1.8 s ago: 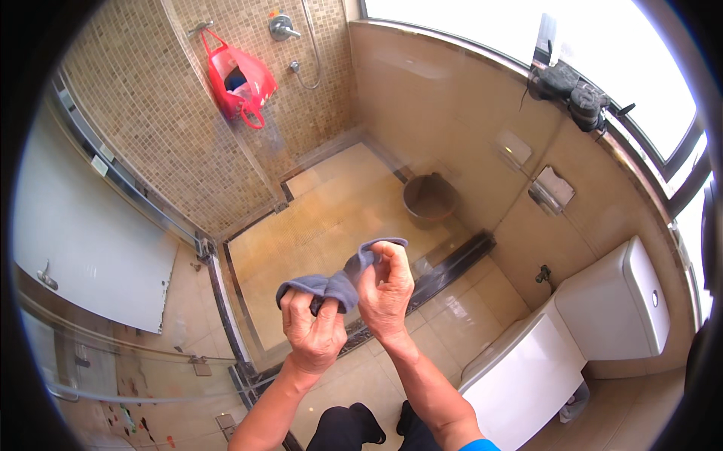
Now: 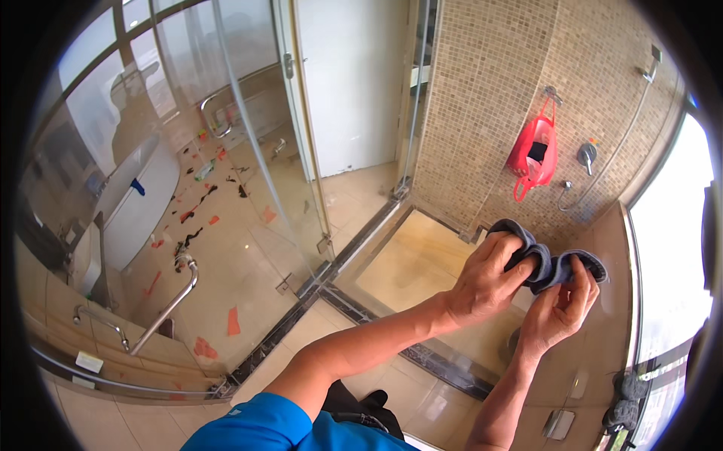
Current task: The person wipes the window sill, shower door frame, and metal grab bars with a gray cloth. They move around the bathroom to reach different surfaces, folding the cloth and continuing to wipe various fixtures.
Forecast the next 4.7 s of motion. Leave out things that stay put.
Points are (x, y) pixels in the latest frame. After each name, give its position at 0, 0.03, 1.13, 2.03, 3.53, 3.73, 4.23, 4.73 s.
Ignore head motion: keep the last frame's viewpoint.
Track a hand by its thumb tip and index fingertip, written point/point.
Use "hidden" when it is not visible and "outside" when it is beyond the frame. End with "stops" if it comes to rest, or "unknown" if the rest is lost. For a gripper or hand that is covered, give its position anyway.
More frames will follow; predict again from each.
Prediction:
gray cloth: (547, 264) (539, 261) (330, 191) (193, 303) (160, 305) (159, 299) stops
glass door with chrome bar handle and yellow edge strip: (164, 307) (164, 307) (164, 307) (158, 314) (141, 311) (141, 304) stops
left hand: (521, 273)/(537, 259) (513, 268)/(526, 255) (316, 206)/(314, 191) (186, 319)/(178, 310) (164, 317)/(155, 307) (163, 312)/(155, 301) (164, 309)/(155, 297) (162, 304)/(153, 295)
right hand: (560, 281)/(576, 258) (552, 278)/(565, 254) (341, 203)/(336, 185) (206, 306)/(197, 296) (172, 309)/(163, 304) (170, 304)/(161, 299) stops

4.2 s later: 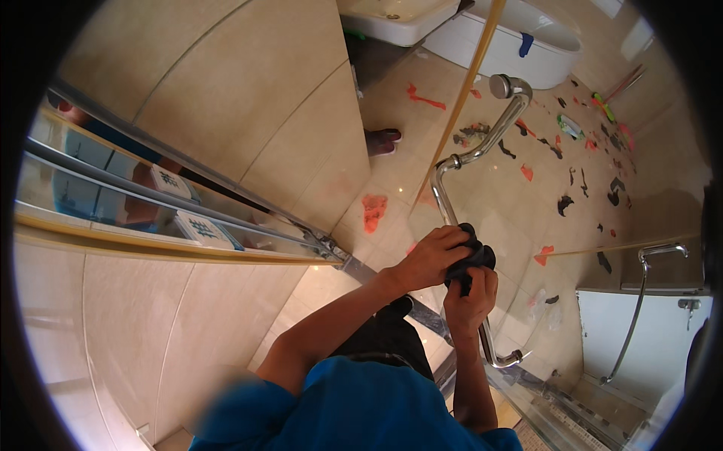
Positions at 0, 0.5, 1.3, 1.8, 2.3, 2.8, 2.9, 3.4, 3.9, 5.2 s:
gray cloth: (472, 257) (465, 237) (463, 211) (489, 179) (477, 195) (470, 198) (468, 203) (458, 187) (428, 186) (354, 189)
glass door with chrome bar handle and yellow edge strip: (467, 265) (461, 244) (459, 249) (467, 232) (464, 238) (472, 254) (467, 257) (480, 251) (460, 264) (408, 292)
left hand: (453, 264)/(471, 252) (457, 242)/(469, 226) (453, 206)/(464, 200) (483, 168)/(497, 165) (484, 188)/(495, 196) (478, 194)/(482, 204) (475, 195)/(478, 205) (464, 177)/(464, 184) (435, 176)/(436, 184) (387, 183)/(380, 189)
right hand: (462, 279)/(469, 270) (460, 256)/(466, 246) (453, 228)/(460, 221) (467, 195)/(472, 196) (461, 199)/(465, 206) (457, 195)/(463, 206) (451, 196)/(456, 208) (448, 181)/(447, 195) (420, 180)/(416, 191) (329, 190)/(324, 191)

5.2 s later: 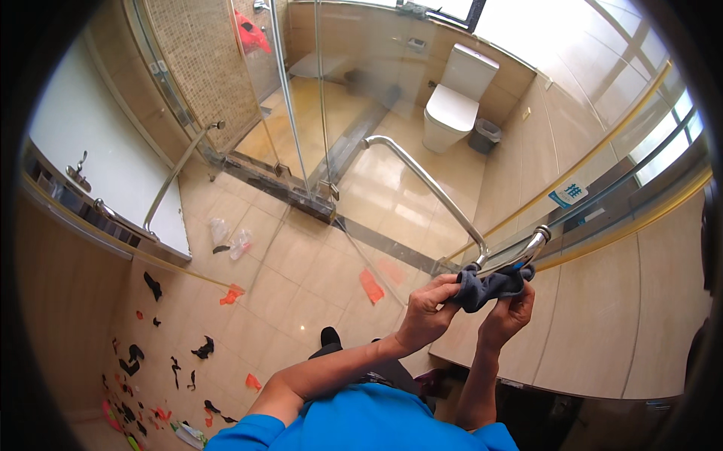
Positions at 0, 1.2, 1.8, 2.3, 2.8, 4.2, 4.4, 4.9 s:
gray cloth: (490, 286) (505, 223) (556, 187) (544, 190) (549, 171) (544, 209) (530, 211) (511, 222)
glass door with chrome bar handle and yellow edge strip: (430, 189) (443, 157) stops
left hand: (461, 301)/(470, 288) (492, 231)/(497, 220) (543, 193)/(551, 177) (529, 190)/(542, 185) (537, 162)/(549, 152) (540, 217)/(547, 208) (526, 230)/(534, 221) (503, 238)/(516, 229)
right hand: (510, 282)/(514, 279) (522, 215)/(525, 216) (567, 188)/(571, 190) (552, 187)/(555, 188) (555, 182)/(565, 178) (529, 206)/(534, 205) (521, 215)/(521, 214) (505, 216)/(509, 216)

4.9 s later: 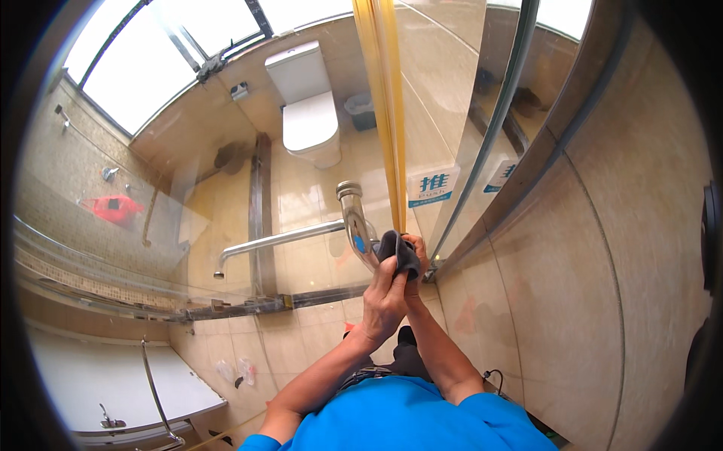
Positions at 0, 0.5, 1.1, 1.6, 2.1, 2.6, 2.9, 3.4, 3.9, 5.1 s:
gray cloth: (399, 253) (394, 272) (389, 273) (369, 264) (338, 239) (318, 252) (315, 244) (319, 234) (217, 245) (185, 257)
left hand: (397, 284)/(404, 266) (387, 291)/(388, 285) (374, 253)/(377, 248) (356, 259)/(354, 251) (317, 246)/(310, 237) (285, 266)/(287, 259) (296, 252)/(280, 242) (314, 243)/(300, 226) (205, 249)/(193, 245) (182, 261)/(173, 257)
right hand: (390, 245)/(397, 239) (393, 264)/(400, 261) (387, 276)/(392, 271) (376, 273)/(372, 263) (335, 252)/(354, 231) (346, 251)/(370, 224) (348, 239)/(353, 223) (335, 241)/(344, 213) (241, 233)/(234, 225) (198, 256)/(183, 254)

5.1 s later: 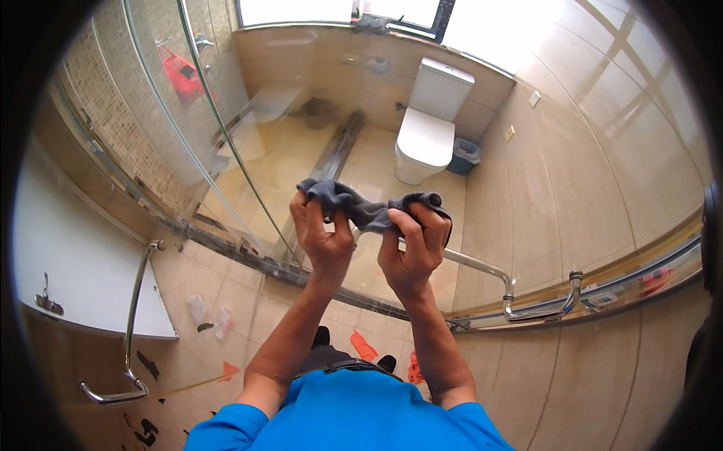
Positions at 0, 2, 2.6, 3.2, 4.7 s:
gray cloth: (369, 211) (291, 171) (307, 161) (240, 195) (316, 246)
left hand: (341, 207)/(336, 194) (273, 168)/(262, 152) (295, 159)/(283, 145) (235, 196)/(225, 187) (304, 243)/(301, 233)
right hand: (397, 224)/(395, 213) (318, 188)/(306, 171) (330, 180)/(325, 165) (254, 207)/(241, 195) (332, 259)/(328, 248)

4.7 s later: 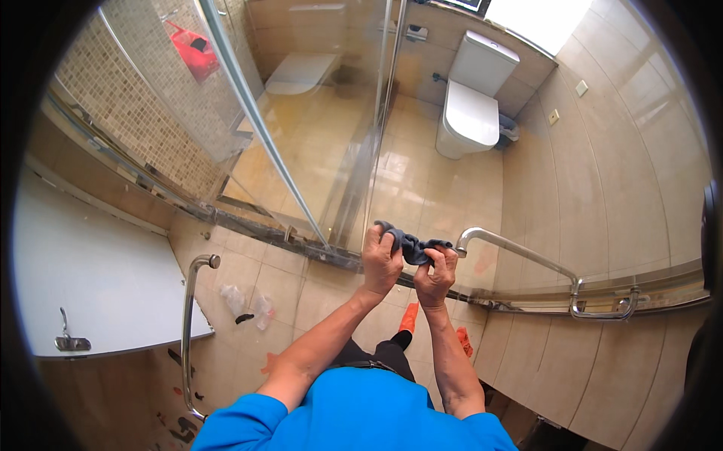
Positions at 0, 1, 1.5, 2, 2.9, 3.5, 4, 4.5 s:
gray cloth: (412, 247) (332, 214) (385, 246) (439, 260) (480, 262) (536, 282) (537, 287) (543, 296)
left hand: (397, 244)/(397, 234) (306, 203)/(296, 203) (369, 239)/(362, 238) (433, 256)/(428, 255) (457, 252)/(451, 253) (523, 282)/(529, 282) (545, 288)/(549, 285) (548, 296)/(552, 293)
right hand: (427, 260)/(427, 249) (353, 229)/(347, 218) (401, 256)/(398, 249) (454, 264)/(457, 259) (503, 269)/(513, 265) (552, 284)/(562, 286) (536, 289)/(538, 287) (552, 295)/(556, 294)

